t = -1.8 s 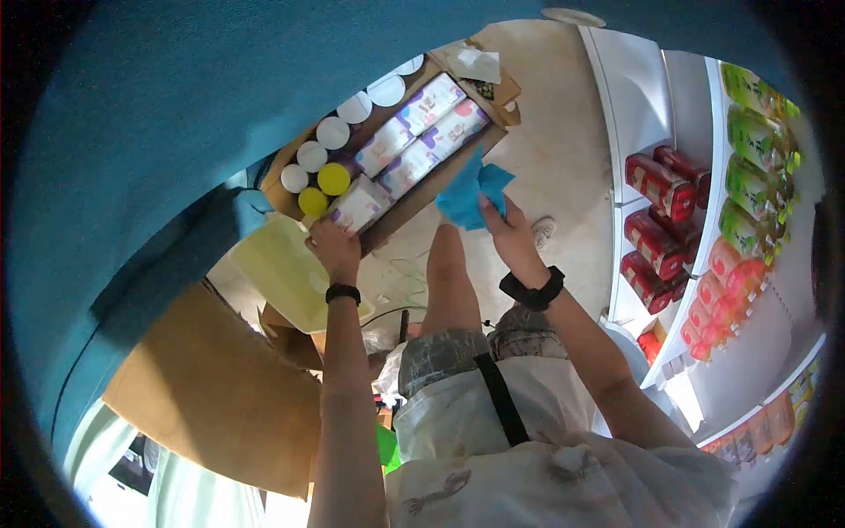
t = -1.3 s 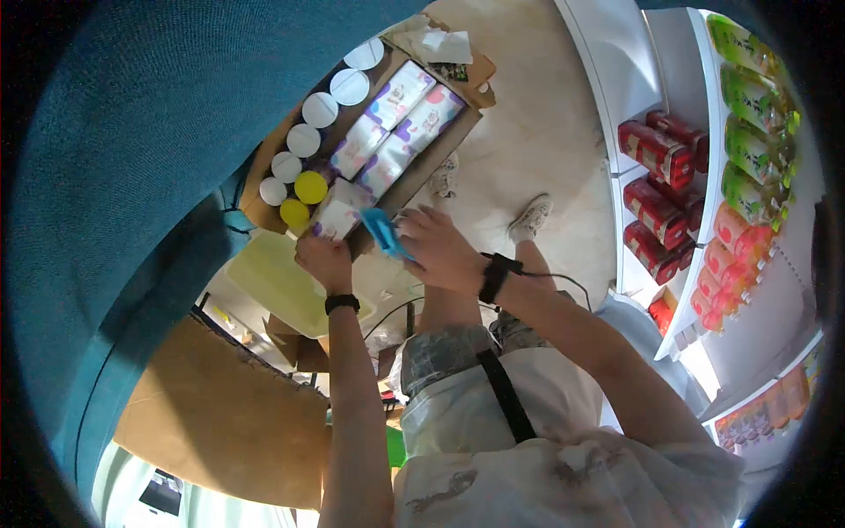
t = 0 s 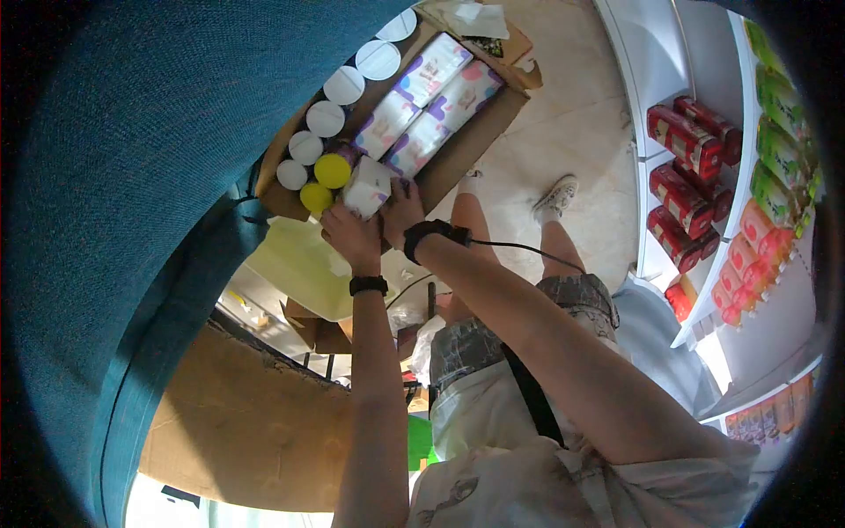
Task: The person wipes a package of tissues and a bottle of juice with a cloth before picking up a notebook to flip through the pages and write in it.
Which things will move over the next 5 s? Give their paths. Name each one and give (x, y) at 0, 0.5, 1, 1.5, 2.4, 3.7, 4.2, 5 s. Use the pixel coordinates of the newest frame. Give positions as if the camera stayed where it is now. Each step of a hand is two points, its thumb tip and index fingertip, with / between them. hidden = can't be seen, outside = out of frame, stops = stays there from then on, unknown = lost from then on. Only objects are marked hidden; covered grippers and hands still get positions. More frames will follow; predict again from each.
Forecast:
blue cleaning cloth: hidden hidden hidden hidden (395, 233) (724, 364) (736, 421) (707, 448)
left hand: (371, 212)/(342, 206) (371, 215)/(339, 209) (371, 218)/(337, 210) (366, 214)/(341, 204) (383, 220)/(342, 204) (719, 382)/(721, 366) (742, 419)/(743, 405) (716, 449)/(722, 432)
right hand: (380, 214)/(381, 194) (381, 212)/(375, 186) (384, 211)/(376, 181) (380, 208)/(371, 184) (406, 229)/(397, 207) (741, 349)/(732, 326) (744, 431)/(750, 405) (703, 454)/(711, 440)

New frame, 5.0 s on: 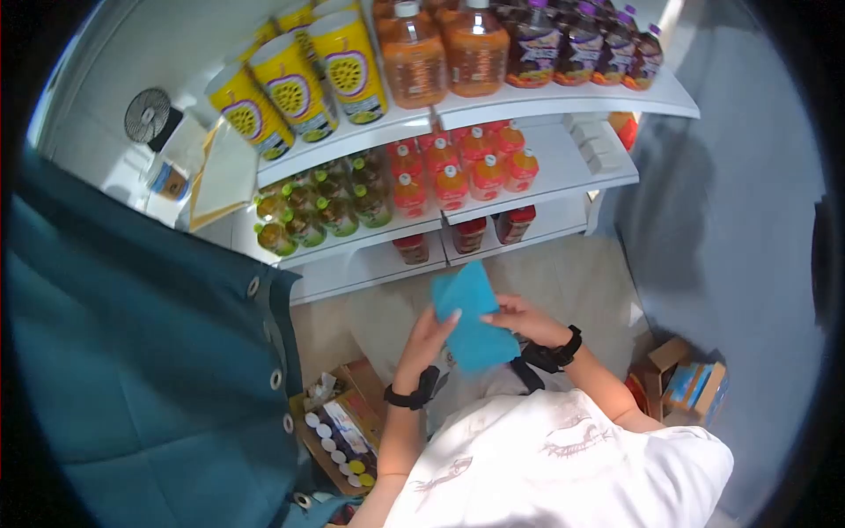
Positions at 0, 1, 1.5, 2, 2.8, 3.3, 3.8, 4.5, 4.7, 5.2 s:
blue cleaning cloth: (473, 319) (585, 280) (536, 285) (553, 244) (613, 154) (608, 168) (578, 216) (522, 239) (527, 227) (529, 204)
white tissue pack: (603, 161) (603, 161) (603, 161) (603, 161) (603, 161) (600, 173) (573, 244) (519, 262) (521, 250) (506, 249)
left hand: (455, 314)/(454, 299) (569, 282)/(565, 272) (521, 290)/(509, 280) (541, 250)/(520, 236) (628, 194)/(617, 187) (615, 222)/(606, 217) (583, 257)/(550, 240) (532, 278)/(496, 266) (532, 269)/(497, 257) (511, 271)/(473, 268)
right hand: (486, 317)/(472, 309) (601, 261)/(590, 266) (544, 250)/(525, 261) (553, 240)/(544, 245) (618, 166)/(613, 151) (611, 184)/(607, 167) (596, 235)/(567, 221) (545, 265)/(520, 244) (554, 251)/(528, 231) (550, 205)/(519, 206)

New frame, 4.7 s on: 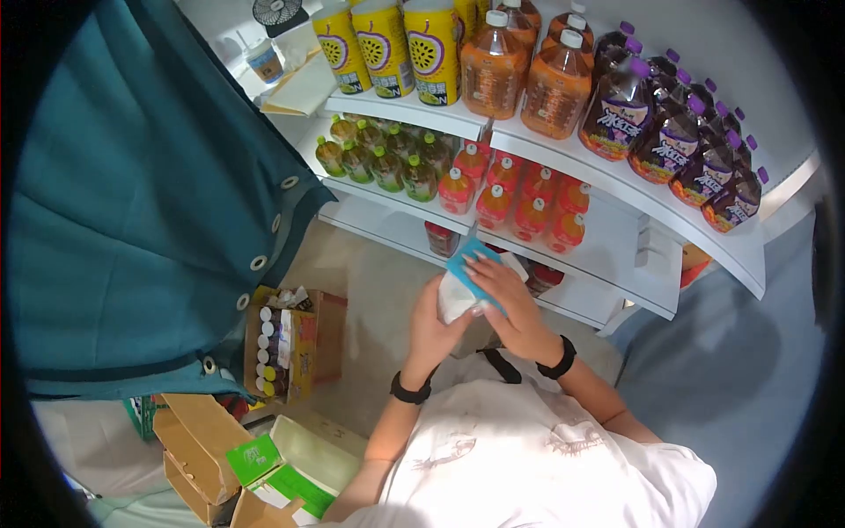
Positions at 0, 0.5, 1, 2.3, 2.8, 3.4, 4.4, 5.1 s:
blue cleaning cloth: (473, 265) (507, 253) (482, 230) (418, 255) (433, 280) (389, 318) (439, 274) (426, 289)
white tissue pack: (471, 286) (455, 276) (426, 265) (379, 293) (386, 308) (426, 291) (420, 312) (405, 318)
left hand: (470, 309)/(445, 276) (439, 293)/(415, 270) (424, 307)/(364, 260) (370, 330)/(347, 291) (404, 330)/(348, 300) (419, 330)/(396, 308) (413, 344)/(376, 295) (376, 322)/(360, 304)
right hand: (484, 304)/(472, 269) (523, 265)/(501, 249) (464, 241)/(457, 220) (421, 270)/(412, 239) (440, 266)/(422, 267) (400, 346)/(379, 314) (458, 291)/(439, 269) (434, 307)/(420, 277)

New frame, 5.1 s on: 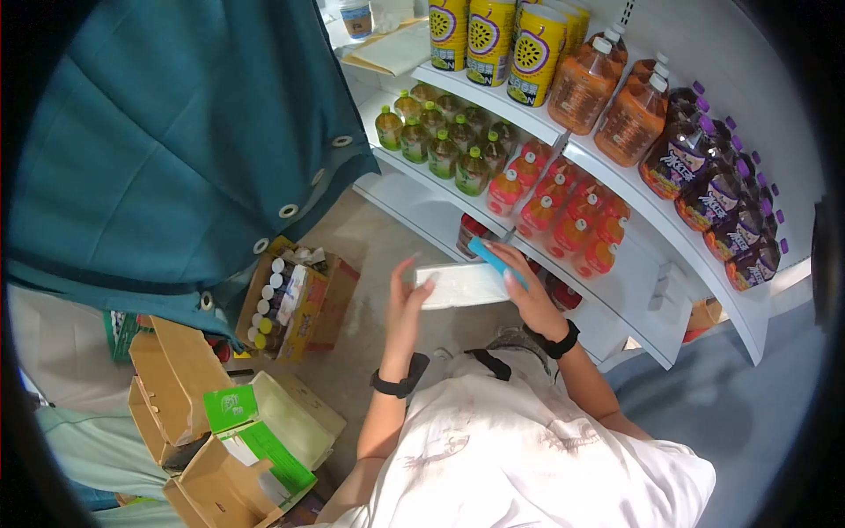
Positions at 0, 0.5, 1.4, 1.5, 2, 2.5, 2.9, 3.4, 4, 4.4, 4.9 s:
blue cleaning cloth: (495, 260) (486, 247) (297, 314) (292, 301) (284, 270) (296, 279) (324, 268) (325, 264) (470, 292) (565, 283) (674, 309)
white tissue pack: (462, 285) (461, 291) (315, 292) (285, 302) (262, 287) (265, 275) (290, 276) stops
left hand: (432, 283)/(411, 265) (429, 290)/(422, 258) (275, 327)/(285, 314) (260, 326)/(264, 318) (261, 303)/(240, 292) (267, 290)/(256, 284) (289, 287)/(282, 283) (266, 305)/(266, 300) (360, 323)/(362, 315) (453, 291)/(456, 284) (596, 298)/(595, 286)
right hand: (501, 278)/(491, 248) (492, 244)/(479, 244) (314, 338)/(293, 319) (304, 324)/(286, 305) (277, 258)/(279, 273) (297, 270)/(301, 281) (323, 257)/(328, 271) (329, 247)/(326, 258) (483, 272)/(465, 282) (587, 270)/(566, 269) (673, 307)/(675, 304)

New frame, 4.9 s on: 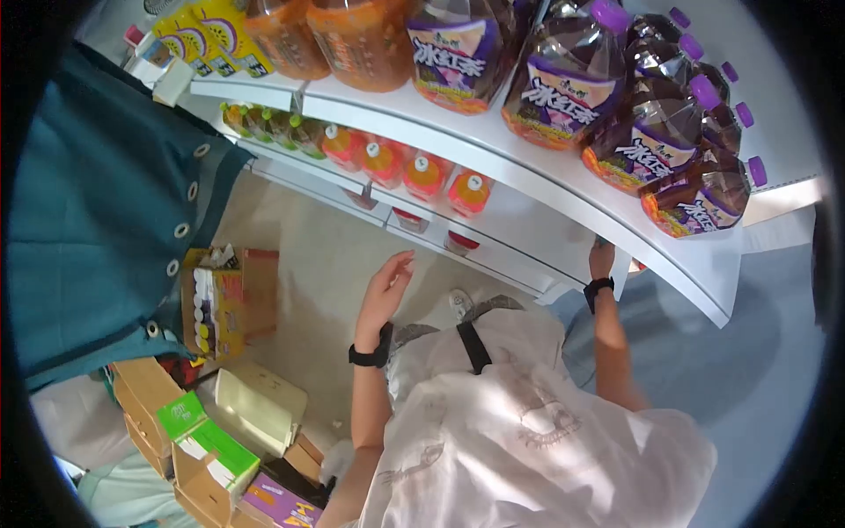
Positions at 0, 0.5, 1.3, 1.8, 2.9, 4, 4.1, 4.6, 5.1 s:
blue cleaning cloth: (598, 242) (591, 236) (581, 256) (589, 253) (492, 260) (172, 347) (166, 349) (181, 269) (179, 230)
white tissue pack: hidden hidden hidden hidden (476, 277) (190, 333) (183, 332) (151, 319) (165, 278)
left hand: (410, 271)/(412, 253) (415, 318)/(412, 304) (342, 315)/(341, 300) (416, 299)/(414, 285) (450, 314)/(451, 273) (211, 345)/(188, 329) (203, 344)/(182, 328) (165, 331)/(146, 322) (189, 306)/(171, 284)
right hand: (596, 240)/(600, 236) (587, 259)/(593, 231) (577, 263)/(587, 256) (588, 267)/(598, 247) (497, 307)/(471, 259) (190, 372)/(161, 337) (184, 372)/(154, 339) (178, 279)/(188, 272) (178, 232)/(179, 220)

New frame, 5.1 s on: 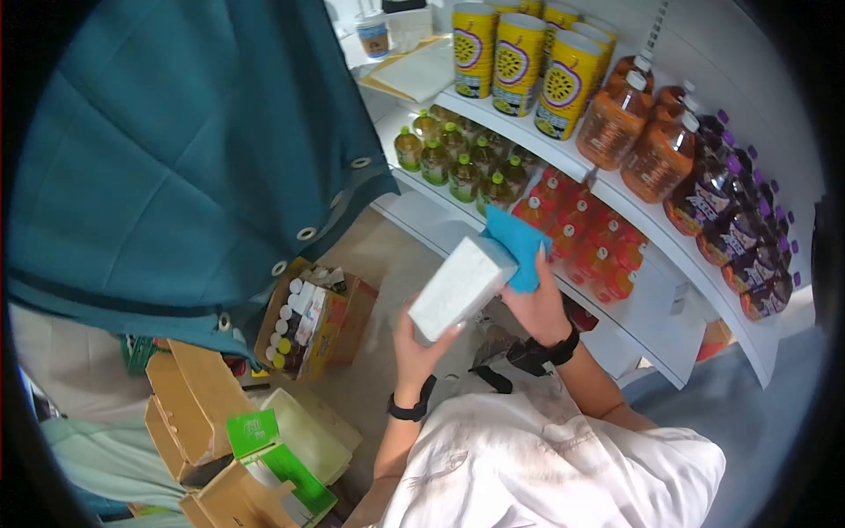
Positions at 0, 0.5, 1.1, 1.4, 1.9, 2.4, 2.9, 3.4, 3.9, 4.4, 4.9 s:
blue cleaning cloth: (518, 244) (523, 301) (458, 307) (453, 311) (486, 294) (493, 322) (519, 265) (505, 284) (482, 308) (465, 323) (391, 322)
white tissue pack: (461, 286) (481, 282) (430, 332) (425, 345) (417, 312) (466, 289) (482, 306) (466, 316) (446, 319) (434, 334) (378, 370)
left hand: (454, 326)/(418, 294) (479, 326)/(457, 299) (437, 364)/(405, 308) (423, 366)/(391, 330) (409, 337)/(381, 315) (460, 321)/(427, 298) (480, 360)/(424, 296) (473, 348)/(424, 296) (432, 328)/(402, 293) (395, 332)/(401, 317) (351, 383)/(351, 367)
right hand: (540, 248)/(503, 232) (515, 301)/(493, 285) (452, 350)/(448, 300) (456, 329)/(452, 307) (484, 296)/(460, 286) (473, 324)/(470, 296) (504, 287)/(494, 278) (500, 304)/(497, 272) (478, 346)/(475, 292) (464, 362)/(459, 308) (396, 340)/(390, 315)

